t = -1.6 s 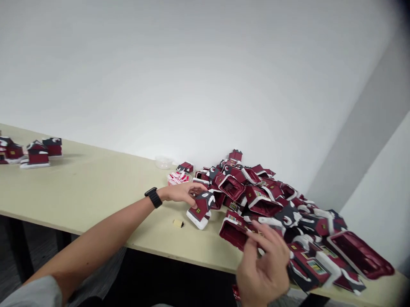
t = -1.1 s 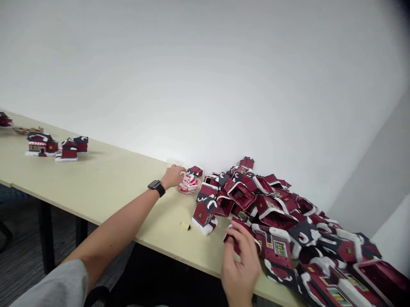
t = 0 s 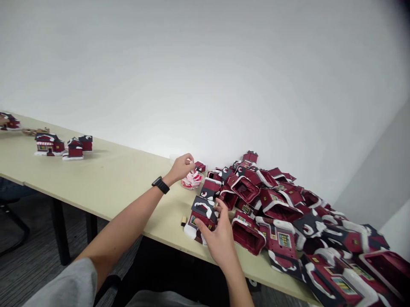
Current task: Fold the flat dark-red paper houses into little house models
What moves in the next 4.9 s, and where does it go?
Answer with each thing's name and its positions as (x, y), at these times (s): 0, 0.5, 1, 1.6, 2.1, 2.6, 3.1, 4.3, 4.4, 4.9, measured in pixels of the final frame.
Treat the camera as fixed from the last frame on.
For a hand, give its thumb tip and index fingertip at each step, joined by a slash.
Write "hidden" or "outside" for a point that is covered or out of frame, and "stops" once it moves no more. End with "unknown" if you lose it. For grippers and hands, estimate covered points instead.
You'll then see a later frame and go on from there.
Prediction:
dark-red house model with snowy roof: (201, 218) (203, 212) (205, 211) (205, 211) (205, 211) (205, 210) (204, 210) (205, 217) stops
red-and-white striped awning: (192, 165) (189, 207) (200, 213) (201, 217) (194, 208) (195, 209) (195, 208) (201, 215) stops
left hand: (192, 165)/(194, 164) (189, 204)/(189, 208) (199, 216)/(201, 216) (201, 221)/(202, 221) (198, 208)/(194, 212) (198, 208)/(193, 206) (198, 206)/(192, 205) (178, 211)/(180, 204) (177, 213)/(179, 210) (195, 216)/(200, 197)

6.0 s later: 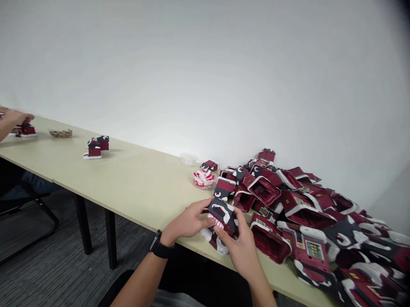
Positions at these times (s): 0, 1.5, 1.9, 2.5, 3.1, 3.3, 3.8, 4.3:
dark-red house model with snowy roof: (222, 223) hidden (209, 213) (207, 210) (207, 212) (208, 213) (206, 212) (213, 208)
red-and-white striped awning: (216, 222) hidden (211, 215) (204, 216) (205, 218) (205, 218) (203, 217) (208, 217)
small cream and black chimney piece: hidden (190, 203) (188, 192) (192, 183) (196, 199) (198, 200) hidden hidden
left hand: (220, 222)/(225, 203) (203, 207)/(207, 202) (195, 186)/(198, 191) (202, 184)/(202, 187) (198, 197)/(206, 200) (196, 197)/(207, 201) (192, 200)/(195, 212) (204, 198)/(220, 195)

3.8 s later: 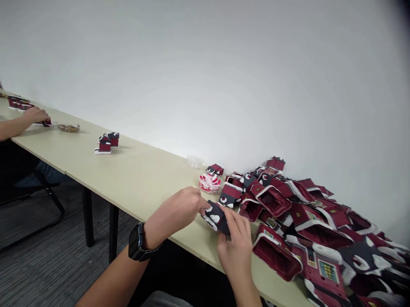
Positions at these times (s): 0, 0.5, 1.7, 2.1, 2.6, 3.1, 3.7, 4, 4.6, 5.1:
dark-red house model with snowy roof: (216, 218) (222, 215) (122, 140) stops
dark-red house model with snowy roof: (231, 194) (231, 194) (231, 194) (233, 195) (225, 197) (217, 215) (219, 215) (218, 216) (225, 214) (225, 214)
red-and-white striped awning: hidden hidden hidden hidden hidden hidden hidden (203, 176) (212, 205) (215, 205)
left hand: (200, 203)/(203, 216) (212, 203)/(229, 201) (175, 166)/(175, 158) (228, 207)/(235, 186) (225, 196)/(222, 195) (212, 174)/(211, 174) (203, 180)/(207, 181) (202, 176)/(204, 179) (212, 207)/(212, 210) (215, 206)/(217, 211)
right hand: (228, 231)/(221, 207) (227, 225)/(228, 205) (216, 223)/(216, 209) (215, 224)/(211, 217) (233, 219)/(232, 209) (219, 219)/(231, 201) (218, 218)/(231, 203) (217, 219)/(229, 204) (222, 216)/(236, 202) (222, 216)/(232, 204)

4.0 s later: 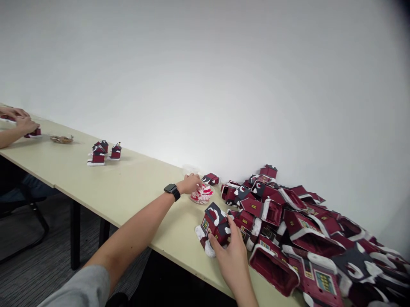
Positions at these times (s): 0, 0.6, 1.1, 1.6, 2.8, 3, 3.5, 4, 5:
dark-red house model with snowy roof: (213, 229) (221, 225) (220, 225) (223, 228) (229, 230) (228, 231) (228, 231) (225, 230) (219, 230)
red-and-white striped awning: (199, 187) (207, 217) (211, 217) (211, 222) (219, 225) (219, 223) (217, 222) (213, 225) (211, 229)
left hand: (198, 186)/(200, 190) (208, 219)/(208, 222) (210, 218)/(213, 223) (209, 219)/(210, 227) (217, 221)/(222, 224) (214, 219)/(220, 225) (210, 218)/(218, 224) (208, 223)/(216, 232) (214, 225)/(215, 218)
right hand: (214, 232)/(225, 215) (218, 228)/(231, 212) (218, 228)/(228, 215) (225, 226)/(232, 217) (227, 226)/(232, 216) (228, 228)/(232, 217) (227, 227)/(231, 217) (220, 231)/(229, 216) (214, 230)/(224, 216)

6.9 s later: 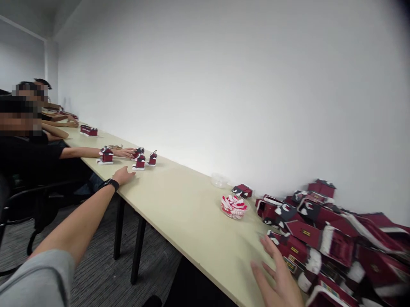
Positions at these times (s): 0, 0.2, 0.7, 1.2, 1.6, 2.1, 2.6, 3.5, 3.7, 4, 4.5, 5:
dark-red house model with snowy roof: (304, 229) (304, 229) (312, 230) (328, 231) (285, 250) (268, 252) (270, 252) (282, 256) (285, 256) (285, 256) (278, 256) (275, 256)
red-and-white striped awning: hidden hidden hidden hidden hidden hidden (233, 195) (264, 241) (267, 244) (265, 251) (255, 247) (254, 249)
right hand: (255, 260)/(263, 238) (256, 259)/(258, 238) (267, 259)/(261, 248) (269, 258)/(263, 248) (322, 267)/(298, 246) (270, 252)/(284, 244) (271, 251)/(283, 244) (270, 256)/(290, 250) (270, 257)/(290, 251) (270, 257)/(288, 250) (264, 258)/(284, 248) (259, 260)/(280, 247)

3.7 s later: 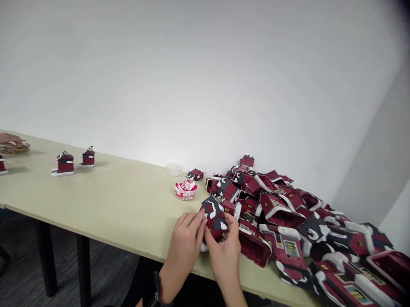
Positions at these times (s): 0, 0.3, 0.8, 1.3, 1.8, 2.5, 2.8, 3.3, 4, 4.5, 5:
dark-red house model with snowy roof: (214, 220) (215, 220) (209, 222) (205, 223) (204, 224) (204, 226) (203, 226) (202, 226) (200, 226) (137, 205) (6, 170)
red-and-white striped awning: (205, 216) (204, 222) (197, 221) (197, 223) (197, 223) (198, 225) (197, 225) (195, 223) (196, 224) hidden hidden
left hand: (202, 222)/(208, 212) (202, 223)/(206, 222) (202, 215)/(197, 218) (200, 215)/(195, 228) (199, 214)/(193, 231) (200, 217)/(190, 231) (199, 216)/(192, 233) (193, 219)/(197, 215) (200, 216)/(200, 208) (157, 193)/(153, 184) unknown
right hand: (207, 225)/(222, 214) (207, 225)/(221, 214) (204, 228)/(219, 214) (201, 231)/(216, 214) (201, 231)/(215, 215) (204, 231)/(214, 212) (202, 231)/(214, 212) (202, 232)/(210, 212) (199, 228)/(210, 212) (202, 231)/(211, 213) (203, 230)/(211, 215)

